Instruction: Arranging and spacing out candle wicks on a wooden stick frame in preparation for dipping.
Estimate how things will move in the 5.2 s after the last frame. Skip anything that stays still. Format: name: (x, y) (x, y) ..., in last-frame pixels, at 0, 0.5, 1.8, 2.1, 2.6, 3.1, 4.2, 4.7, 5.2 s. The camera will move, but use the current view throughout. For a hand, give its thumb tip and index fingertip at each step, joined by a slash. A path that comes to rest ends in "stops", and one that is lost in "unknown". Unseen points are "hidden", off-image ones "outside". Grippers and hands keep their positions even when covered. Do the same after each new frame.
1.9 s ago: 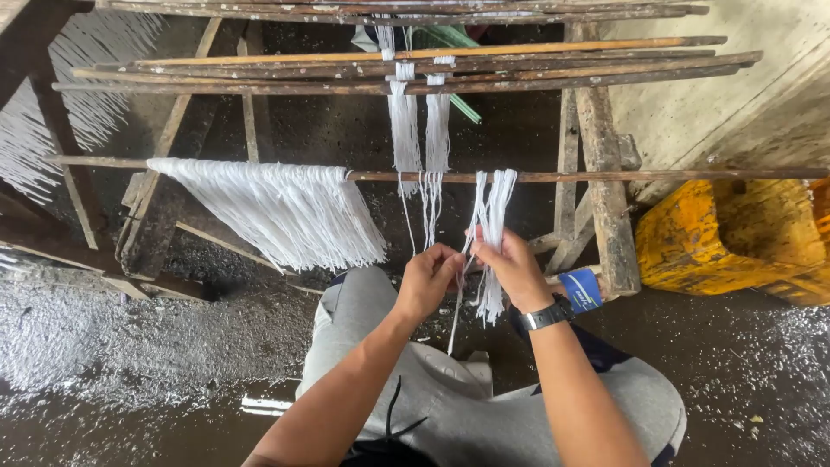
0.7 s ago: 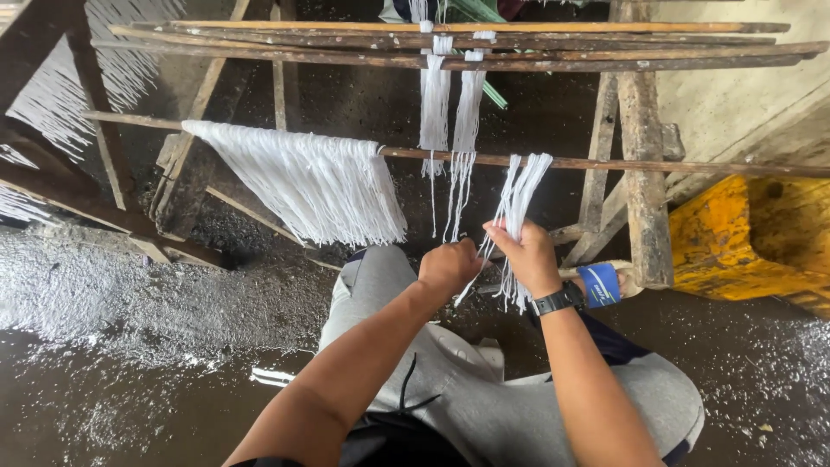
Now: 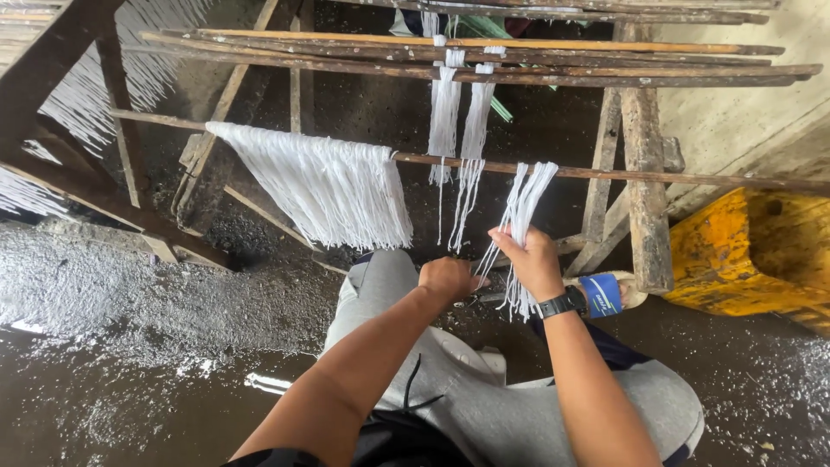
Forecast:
bundle of white candle wicks: (520, 223) (518, 223) (524, 221) (518, 225) (508, 229) (518, 231) (522, 238) (525, 224) (541, 202)
left hand: (481, 281)/(462, 278) (475, 283)/(467, 281) (469, 279)/(456, 285) (475, 288)/(474, 303) (455, 256)/(444, 265) (456, 290)/(443, 290) (451, 254)/(440, 258) (460, 271)/(456, 275) (524, 196)/(508, 189)
right hand: (492, 236)/(499, 232) (488, 236)/(494, 234) (491, 235)/(500, 234) (487, 244)/(491, 240) (475, 258)/(478, 260) (488, 259)/(496, 261) (498, 265)/(501, 266) (506, 246)/(507, 235) (538, 207)/(539, 194)

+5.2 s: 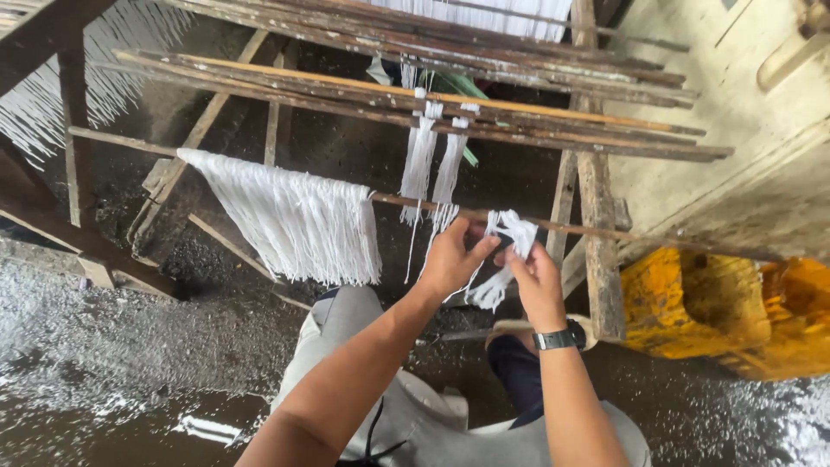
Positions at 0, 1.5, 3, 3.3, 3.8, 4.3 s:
bundle of white candle wicks: (511, 249) (506, 269) (503, 271) (504, 272) stops
left hand: (496, 243)/(480, 234) (481, 273)/(488, 281) (490, 282)/(482, 274) (484, 277)/(482, 280) (457, 259)/(468, 268) (444, 290)/(451, 300)
right hand: (508, 254)/(509, 241) (485, 269)/(487, 258) (487, 276)/(488, 266) (493, 270)/(491, 260) (493, 270)/(491, 268) (497, 269)/(496, 265)

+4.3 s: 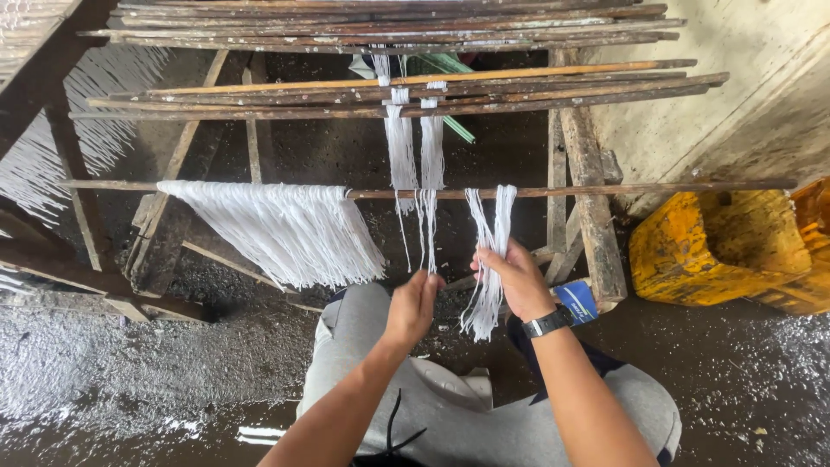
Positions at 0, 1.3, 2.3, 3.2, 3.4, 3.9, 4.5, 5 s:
left hand: (432, 279)/(442, 287) (459, 272)/(464, 277) (455, 274)/(458, 278) (364, 224)/(386, 234) (406, 250)/(428, 262) (482, 258)/(478, 251) (457, 235)/(461, 239) (463, 261)/(467, 252)
right hand: (479, 250)/(479, 245) (470, 262)/(470, 251) (465, 259)/(471, 257) (477, 255)/(467, 253) (482, 250)/(472, 243) (470, 258)/(470, 255) (482, 251)/(477, 245) (475, 250)/(475, 252)

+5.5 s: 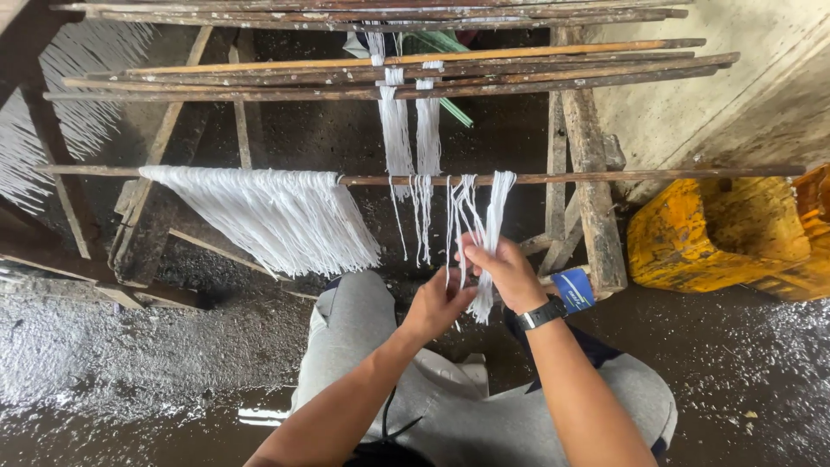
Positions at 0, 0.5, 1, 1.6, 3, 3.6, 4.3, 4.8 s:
bundle of white candle wicks: (489, 239) (482, 242) (488, 239) (491, 240) (491, 241) (492, 237) (488, 239) (506, 241)
left hand: (472, 294)/(464, 284) (453, 286)/(464, 290) (456, 261)/(456, 257) (465, 245)/(465, 245) (466, 254)/(465, 257) (425, 252)/(442, 258) (468, 247)/(460, 234) (397, 199)/(419, 208)
right hand: (462, 249)/(460, 243) (461, 250)/(461, 246) (458, 252)/(461, 250) (472, 254)/(470, 255) (463, 248)/(468, 250) (470, 246)/(472, 243) (470, 246)/(469, 241) (496, 227)/(491, 229)

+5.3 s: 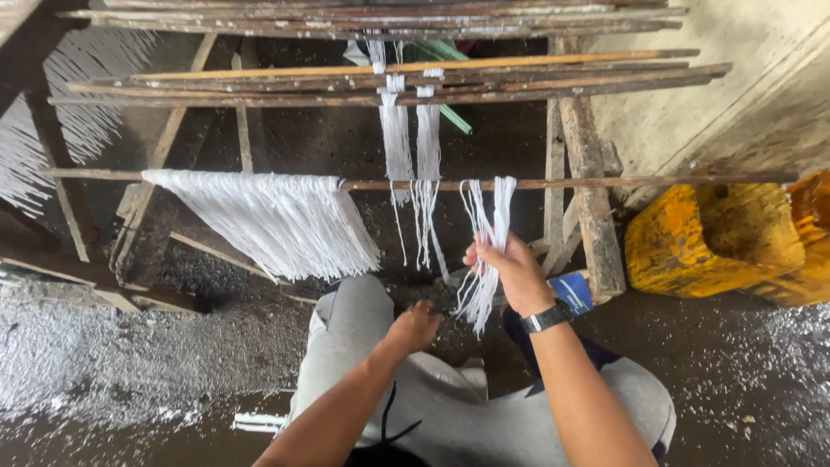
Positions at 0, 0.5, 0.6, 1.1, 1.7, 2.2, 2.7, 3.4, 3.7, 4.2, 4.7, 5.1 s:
left hand: (438, 317)/(430, 308) (443, 215)/(456, 222) (421, 209)/(435, 220) (432, 314)/(430, 313) (483, 233)/(479, 233) (463, 243)/(464, 241) (448, 238)/(453, 231) (467, 329)/(453, 301) (452, 239)/(454, 238) (477, 244)/(471, 241) (440, 234)/(453, 241) (439, 290)/(433, 291)
right hand: (475, 247)/(476, 242) (474, 246)/(473, 242) (479, 244)/(477, 241) (485, 238)/(478, 232) (476, 246)/(473, 224) (483, 241)/(478, 233) (474, 247)/(469, 243) (482, 245)/(476, 249) (482, 246)/(469, 237) (470, 241)/(469, 250) (486, 236)/(487, 247) (479, 240)/(473, 246)

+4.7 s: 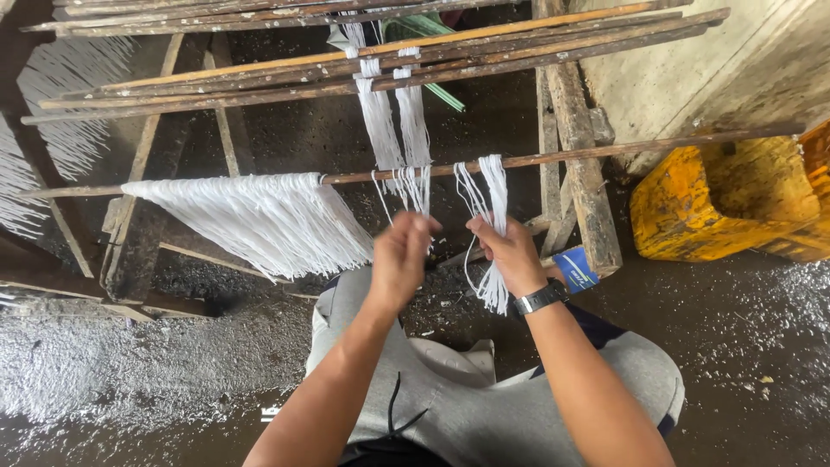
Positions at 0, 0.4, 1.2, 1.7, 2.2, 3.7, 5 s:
left hand: (423, 225)/(437, 230) (434, 279)/(430, 280) (443, 305)/(436, 323) (461, 216)/(461, 218) (411, 210)/(428, 213) (442, 248)/(444, 242) (465, 226)/(466, 220)
right hand: (473, 221)/(476, 232) (464, 226)/(460, 232) (479, 225)/(476, 222) (472, 233)/(475, 223) (475, 231)/(471, 221) (479, 219)/(468, 220) (489, 214)/(488, 210)

